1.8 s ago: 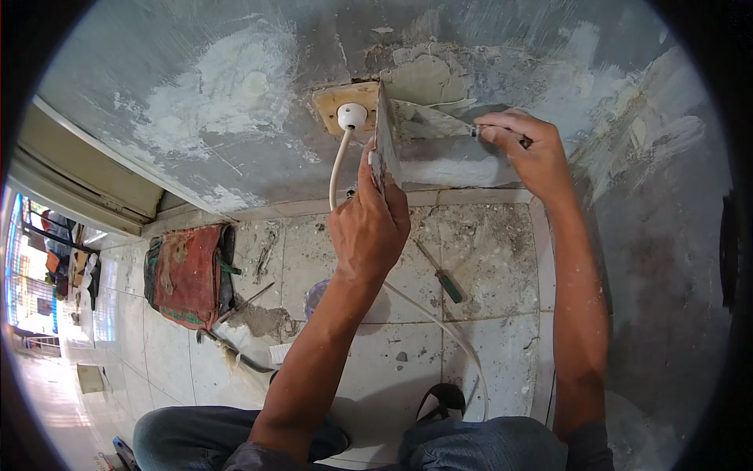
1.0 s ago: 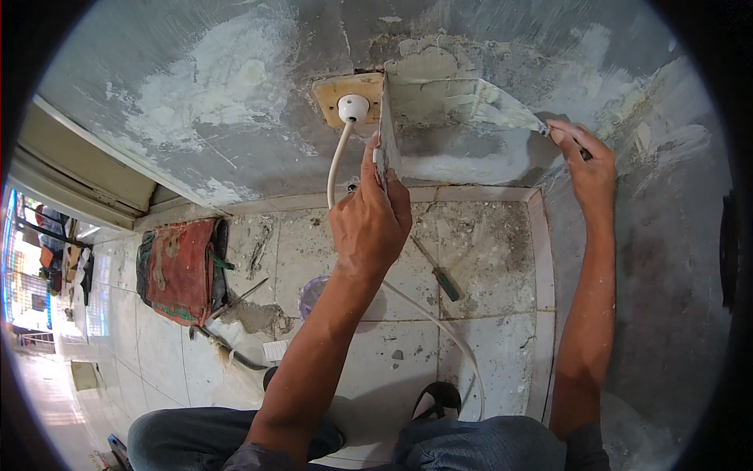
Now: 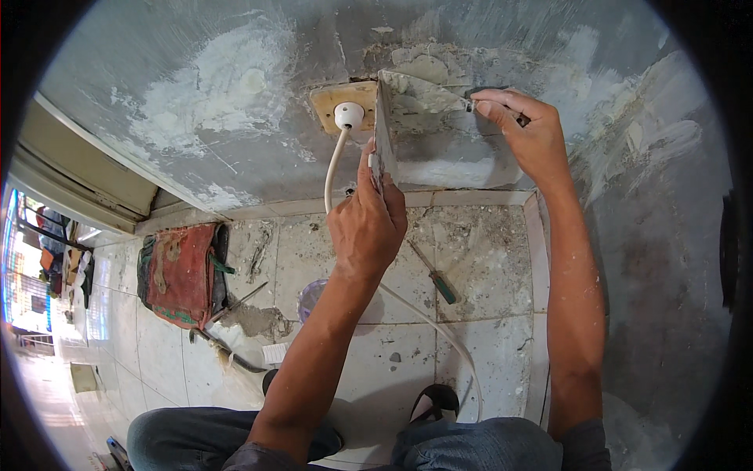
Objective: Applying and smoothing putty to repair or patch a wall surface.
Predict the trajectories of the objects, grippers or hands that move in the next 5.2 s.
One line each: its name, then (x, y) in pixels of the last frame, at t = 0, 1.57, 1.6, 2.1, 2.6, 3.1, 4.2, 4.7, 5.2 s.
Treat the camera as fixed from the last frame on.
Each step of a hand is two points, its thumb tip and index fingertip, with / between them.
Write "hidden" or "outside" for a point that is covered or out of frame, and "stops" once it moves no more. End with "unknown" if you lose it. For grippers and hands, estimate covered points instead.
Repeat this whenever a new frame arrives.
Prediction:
putty knife with wooden handle: (447, 101) (473, 247) (473, 250) (499, 262) (520, 270) (511, 261) (512, 258) (487, 304) (494, 299)
wide red putty-covered scraper plate: (382, 148) (417, 252) (418, 254) (422, 260) (411, 251) (420, 252) (426, 248) (428, 224) (459, 260)
left hand: (385, 182)/(364, 141) (389, 224)/(403, 223) (390, 225)/(403, 224) (394, 234)/(407, 233) (381, 225)/(393, 226) (388, 233)/(400, 234) (394, 225)/(407, 222) (397, 230)/(404, 217) (438, 271)/(444, 258)
right hand: (484, 106)/(479, 98) (504, 261)/(494, 239) (505, 262)/(494, 240) (523, 276)/(514, 257) (537, 290)/(536, 270) (515, 292)/(523, 273) (510, 292)/(515, 266) (491, 333)/(496, 314) (498, 323)/(501, 306)

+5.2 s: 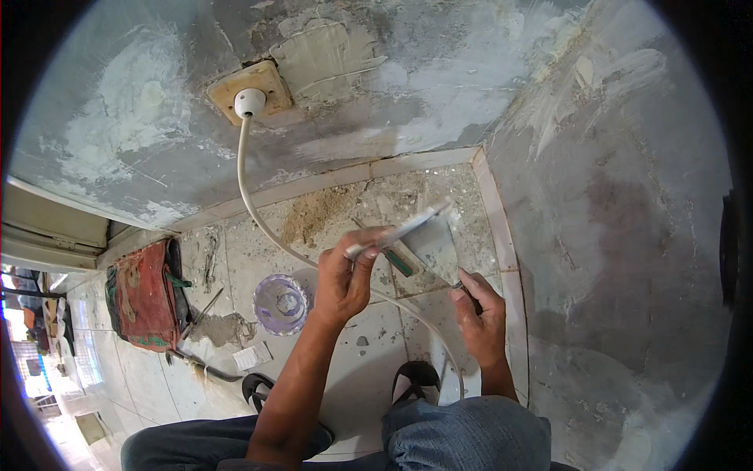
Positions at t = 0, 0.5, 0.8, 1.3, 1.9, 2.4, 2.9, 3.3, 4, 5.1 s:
putty knife with wooden handle: (447, 266) (476, 283) (481, 270) (454, 217) (387, 179) (416, 194) (425, 187) (423, 169) (333, 43) (231, 28)
wide red putty-covered scraper plate: (395, 233) (436, 249) (408, 226) (313, 276) (260, 274) (253, 268) (210, 240) (216, 217) (257, 232) (263, 234)
left hand: (374, 248)/(379, 234) (395, 262)/(422, 247) (376, 244)/(398, 227) (290, 256)/(296, 262) (227, 256)/(242, 255) (215, 245)/(233, 244) (174, 223)/(190, 218) (186, 206)/(200, 204) (223, 211)/(239, 208) (235, 207)/(252, 215)
right hand: (456, 292)/(456, 272) (485, 301)/(482, 281) (494, 302)/(491, 279) (481, 247)/(461, 218) (402, 210)/(386, 185) (427, 223)/(415, 200) (450, 219)/(433, 195) (444, 202)/(429, 171) (379, 70)/(342, 41) outside/(219, 21)

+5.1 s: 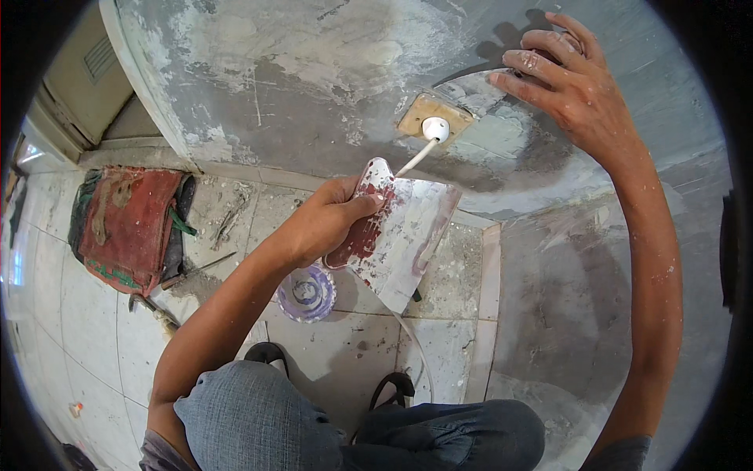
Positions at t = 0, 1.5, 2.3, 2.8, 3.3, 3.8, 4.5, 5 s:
putty knife with wooden handle: (492, 85) (498, 91) (524, 117) (524, 124) (519, 131) (505, 141) (502, 139) (529, 163)
wide red putty-covered scraper plate: (393, 233) (391, 240) (378, 243) (375, 244) (358, 222) stops
left hand: (378, 199)/(385, 212) (377, 210)/(384, 218) (361, 211)/(371, 216) (355, 209)/(364, 213) (339, 195)/(348, 196) stops
right hand: (533, 84)/(496, 76) (535, 107)/(519, 102) (560, 143)/(537, 124) (553, 151)/(536, 132) (546, 162)/(532, 144) (522, 166)/(509, 149) (521, 166)/(508, 148) (542, 187)/(532, 170)

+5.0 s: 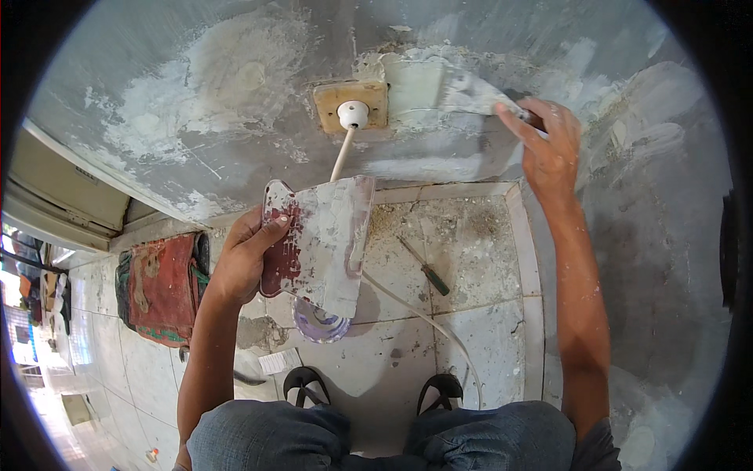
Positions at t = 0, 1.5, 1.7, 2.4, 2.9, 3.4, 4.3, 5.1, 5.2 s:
putty knife with wooden handle: (492, 101) (399, 46) (383, 41) (381, 40) (510, 49) (465, 78) (469, 165) (486, 107) (484, 101)
wide red putty-covered scraper plate: (318, 241) (316, 245) (313, 249) (309, 253) (310, 252) (315, 255) (312, 257) stops
left hand: (283, 218)/(297, 216) (286, 219)/(302, 219) (282, 222)/(298, 221) (281, 226)/(297, 225) (275, 226)/(292, 226) (282, 230)/(296, 225) (283, 231)/(297, 228) (276, 233)/(289, 229) (276, 233)/(289, 229)
right hand: (524, 123)/(496, 107) (421, 25)/(398, 30) (426, 36)/(406, 36) (399, 25)/(383, 26) (561, 52)/(517, 45) (515, 104)/(478, 85) (467, 191)/(474, 162) (468, 152)/(486, 116) (466, 145)/(485, 108)

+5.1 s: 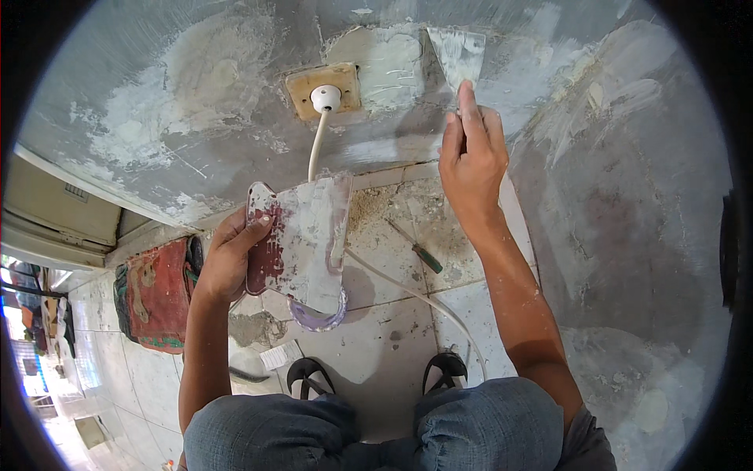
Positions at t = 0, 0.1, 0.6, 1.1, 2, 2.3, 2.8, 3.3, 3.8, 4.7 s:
putty knife with wooden handle: (464, 78) (461, 72) (451, 101) (421, 136) (412, 119) (411, 141) (436, 131) (456, 121) (417, 57) (478, 75)
wide red putty-covered scraper plate: (299, 239) (299, 239) (295, 237) (293, 239) (292, 244) (289, 243) (286, 243) (290, 240) (290, 237) (275, 240)
left hand: (266, 219)/(278, 215) (266, 219)/(279, 215) (264, 217)/(276, 212) (260, 222)/(273, 218) (261, 221)/(273, 217) (259, 221)/(272, 218) (255, 223)/(269, 219) (258, 223)/(270, 217) (255, 218)/(268, 215) (243, 222)/(256, 214)
right hand: (450, 123)/(464, 86) (448, 117)/(462, 78) (439, 146)/(450, 109) (420, 170)/(425, 137) (407, 160)/(418, 124) (406, 175)/(415, 142) (429, 167)/(439, 134) (439, 164)/(451, 132) (445, 110)/(420, 65) (501, 119)/(479, 81)

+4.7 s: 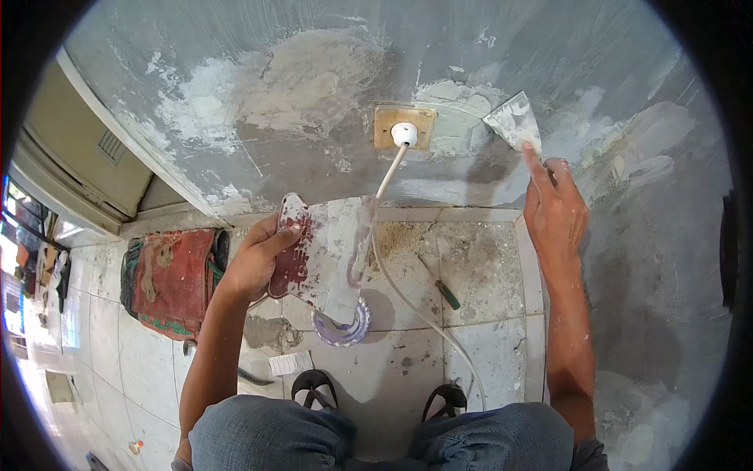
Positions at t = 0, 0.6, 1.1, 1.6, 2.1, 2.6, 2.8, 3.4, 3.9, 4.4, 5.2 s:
putty knife with wooden handle: (525, 140) (522, 156) (498, 170) (469, 254) (450, 273) (469, 281) (488, 280) (459, 293) (476, 281) (522, 219) (481, 107)
wide red putty-covered scraper plate: (322, 252) (326, 250) (332, 255) (402, 318) (405, 275) (404, 274) (401, 265) (407, 245) (435, 266) (413, 274) (395, 263)
left hand: (296, 229)/(308, 224) (298, 226)/(309, 227) (306, 232)/(317, 227) (389, 294)/(396, 301) (378, 246)/(391, 252) (377, 246)/(390, 250) (374, 239)/(386, 244) (390, 252)/(391, 248) (403, 291)/(421, 266) (391, 270)/(393, 260) (367, 244)/(378, 246)
right hand: (537, 180)/(525, 146) (533, 191)/(524, 160) (494, 206)/(500, 178) (485, 268)/(470, 258) (470, 295)/(457, 270) (493, 303)/(475, 282) (504, 305)/(494, 284) (473, 320)/(468, 294) (496, 307)/(487, 283) (533, 253)/(539, 216) (514, 143)/(492, 108)

